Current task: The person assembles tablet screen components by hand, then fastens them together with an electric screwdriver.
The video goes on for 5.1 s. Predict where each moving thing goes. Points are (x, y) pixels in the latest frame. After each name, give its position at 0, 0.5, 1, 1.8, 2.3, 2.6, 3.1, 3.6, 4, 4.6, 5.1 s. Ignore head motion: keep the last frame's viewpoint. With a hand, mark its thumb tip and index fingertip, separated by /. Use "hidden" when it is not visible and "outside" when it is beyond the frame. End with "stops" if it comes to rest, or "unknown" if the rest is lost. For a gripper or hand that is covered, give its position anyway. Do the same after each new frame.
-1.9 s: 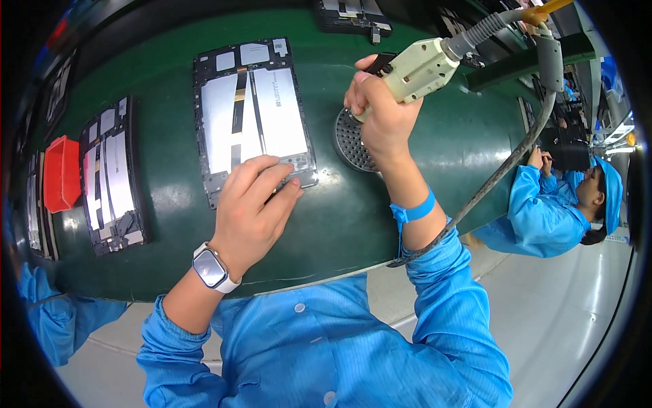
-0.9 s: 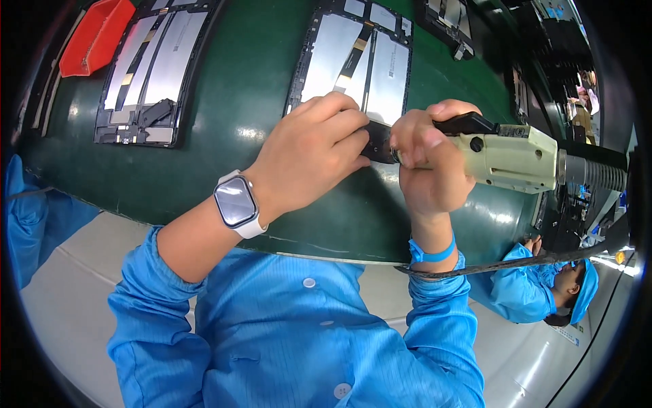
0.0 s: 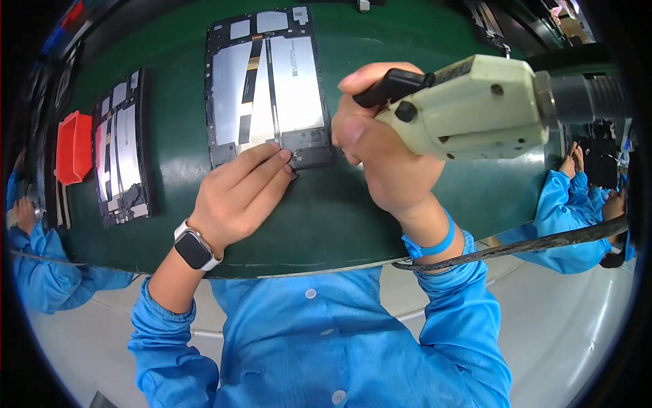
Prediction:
cream electric screwdriver: (469, 109) (473, 110) (470, 104) (512, 94) (487, 100) (492, 100) (486, 94) (518, 114) (498, 109) (487, 107) (489, 106)
tablet screen assembly: (266, 90) (267, 92) (266, 94) (239, 73) (147, 12) (111, 22) stops
tablet screen assembly: (362, 3) (362, 3) (362, 3) (362, 3) (362, 3) (362, 3) outside (285, 55) (276, 73) (276, 70) (277, 68)
left hand: (276, 178)/(284, 167) (281, 188)/(286, 177) (291, 199)/(295, 176) (161, 124)/(166, 96) (112, 42)/(114, 39) outside outside (223, 74)/(232, 72) (285, 172)/(301, 158) (285, 166)/(301, 151) (306, 145)/(318, 117)
right hand: (351, 119)/(352, 80) (347, 118)/(355, 77) (355, 111)/(359, 72) (442, 86)/(443, 62) (427, 92)/(430, 70) (431, 91)/(433, 70) (423, 89)/(429, 67) (451, 95)/(453, 67) (434, 100)/(435, 66) (415, 104)/(428, 73) (420, 100)/(430, 68)

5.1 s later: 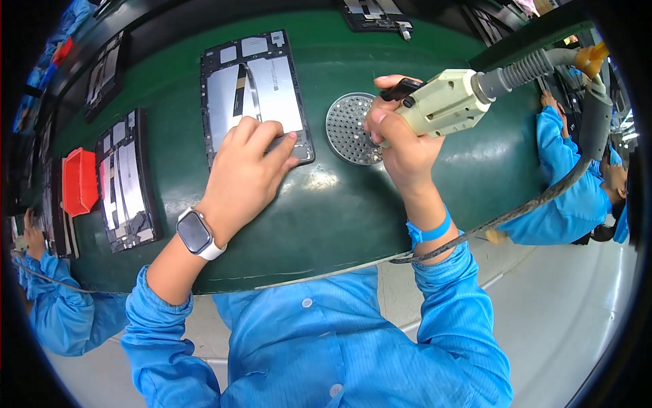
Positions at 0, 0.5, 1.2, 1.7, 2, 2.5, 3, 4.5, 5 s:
cream electric screwdriver: (443, 103) (431, 86) (386, 87) (390, 86) (385, 88) (385, 86) (396, 81) (380, 80) (338, 93)
tablet screen assembly: (254, 99) (242, 110) (243, 108) (243, 107) (240, 110) (239, 110) stops
left hand: (286, 165)/(293, 139) (291, 166)/(291, 154) (292, 171)/(294, 157) (293, 171)/(294, 155) (293, 171)/(294, 157) (293, 170)/(294, 156) (292, 170)/(292, 158) (272, 177)/(276, 164) (274, 180)/(280, 165)
right hand: (378, 110)/(383, 79) (344, 109)/(342, 72) (314, 117)/(310, 90) (314, 115)/(313, 85) (312, 119)/(310, 92) (311, 117)/(310, 91) (328, 101)/(325, 72) (303, 110)/(296, 77) (273, 128)/(270, 101)

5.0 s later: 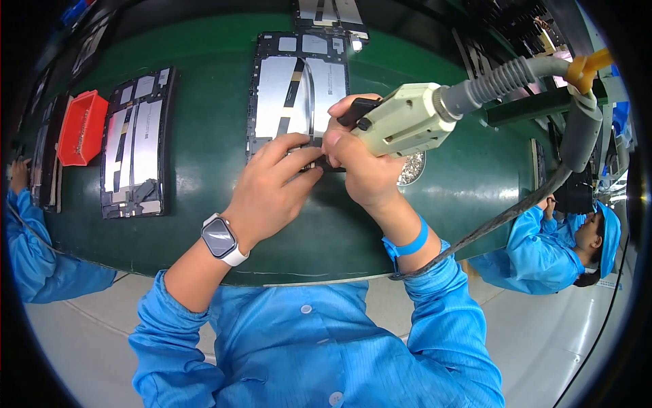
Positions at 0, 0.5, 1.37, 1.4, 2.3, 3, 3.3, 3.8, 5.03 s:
cream electric screwdriver: (404, 119) (422, 107) (415, 111) (416, 110) (425, 111) (452, 93) (440, 96) (438, 105) (444, 101)
tablet screen assembly: (300, 99) (310, 97) (317, 99) (317, 100) (324, 100) (238, 19) (157, 10) (135, 15) (135, 15)
tablet screen assembly: (329, 13) (329, 13) (329, 13) (329, 13) (329, 13) (329, 13) (329, 13) outside (286, 83)
left hand: (307, 180)/(318, 168) (307, 176)/(315, 165) (305, 193)/(314, 179) (304, 193)/(313, 180) (280, 169)/(268, 124) (148, 41)/(165, 29) (117, 35)/(121, 33) (234, 16)/(207, 0) (270, 163)/(287, 146)
right hand: (336, 132)/(340, 106) (354, 117)/(358, 88) (355, 121)/(362, 95) (355, 122)/(362, 95) (370, 119)/(376, 92) (405, 91)/(410, 79) (399, 98)/(404, 82) (396, 101)/(406, 86) (397, 96)/(411, 80)

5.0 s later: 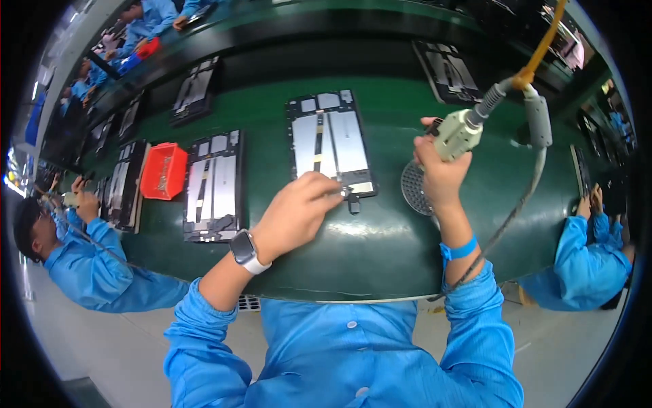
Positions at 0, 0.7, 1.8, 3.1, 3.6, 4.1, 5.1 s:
cream electric screwdriver: (457, 135) (453, 138) (425, 141) (428, 137) (418, 132) (485, 131) (476, 123)
tablet screen assembly: (329, 144) (340, 143) (332, 147) (332, 147) (330, 148) (334, 155) (342, 160)
left hand: (326, 204)/(338, 190) (355, 193)/(363, 182) (361, 199)/(360, 191) (363, 199)/(362, 190) (363, 199)/(362, 191) (337, 204)/(312, 176) (337, 214)/(315, 189)
right hand: (418, 140)/(428, 124) (416, 142)/(422, 125) (380, 154)/(381, 135) (384, 147)/(386, 132) (374, 150)/(377, 135) (446, 134)/(447, 118) (442, 129)/(442, 119)

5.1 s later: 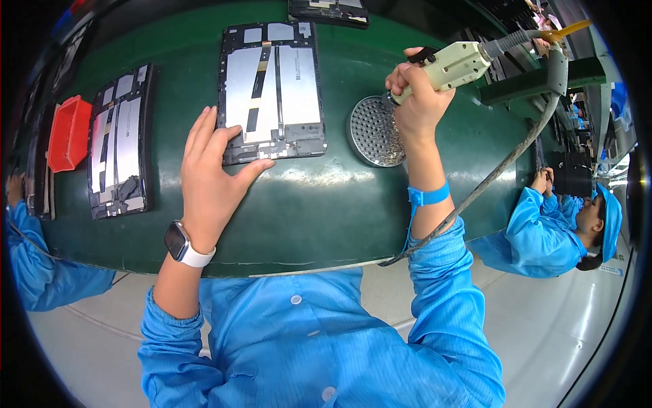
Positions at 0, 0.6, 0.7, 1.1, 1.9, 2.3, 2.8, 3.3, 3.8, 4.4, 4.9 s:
cream electric screwdriver: (453, 66) (488, 89) (475, 82) (389, 79) (403, 86) (425, 84) (411, 82) (400, 83) (390, 84) (394, 73) (387, 67)
tablet screen assembly: (272, 92) (268, 94) (266, 94) (265, 93) (267, 89) (273, 89) (279, 90) (289, 90) stops
left hand: (264, 162)/(235, 130) (266, 161)/(238, 129) (268, 162)/(241, 131) (270, 163)/(242, 129) (285, 147)/(288, 134) (287, 161)/(288, 143) (288, 162)/(289, 147) (283, 160)/(288, 144) stops
right hand: (408, 64)/(410, 53) (418, 68)/(423, 42) (396, 73)/(400, 40) (315, 104)/(313, 74) (329, 103)/(331, 74) (358, 93)/(359, 65) (343, 99)/(347, 70) (341, 98)/(345, 72) (339, 97)/(346, 86) (346, 94)/(352, 83) (342, 91)/(345, 86)

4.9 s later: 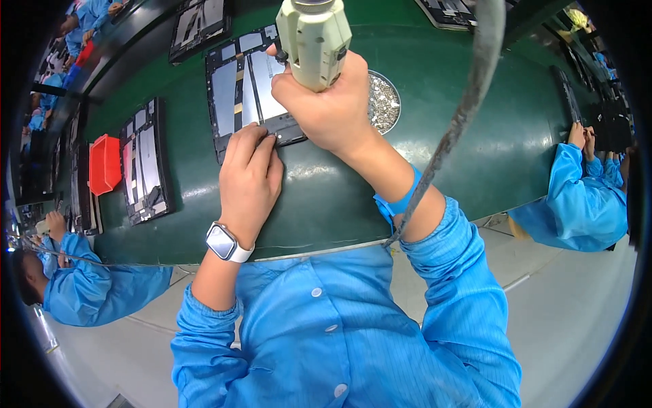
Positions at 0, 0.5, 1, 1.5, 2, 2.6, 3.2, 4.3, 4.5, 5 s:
cream electric screwdriver: (314, 41) (338, 45) (372, 52) (393, 68) (404, 66) (402, 54) (416, 48) (420, 62) (420, 63) (470, 84)
tablet screen assembly: (251, 94) (238, 88) (224, 66) (112, 62) (92, 95) stops
tablet screen assembly: (201, 26) (201, 26) (201, 26) (201, 26) (115, 48) (100, 47) (204, 98) (230, 90) (227, 92) (240, 85)
left hand: (271, 152)/(271, 137) (260, 155)/(232, 125) (214, 103)/(212, 95) (109, 88)/(108, 84) (185, 38)/(167, 47) (171, 22)/(174, 18) (230, 99)/(218, 74) (242, 102)/(222, 79) (240, 103)/(221, 78) (236, 106)/(216, 84)
right hand: (277, 78)/(279, 73) (292, 73)/(290, 43) (321, 73)/(329, 45) (345, 75)/(353, 49) (355, 78)/(363, 50) (352, 68)/(358, 40) (366, 59)/(373, 30) (365, 74)/(367, 46) (365, 74)/(369, 48) (439, 96)/(427, 82)

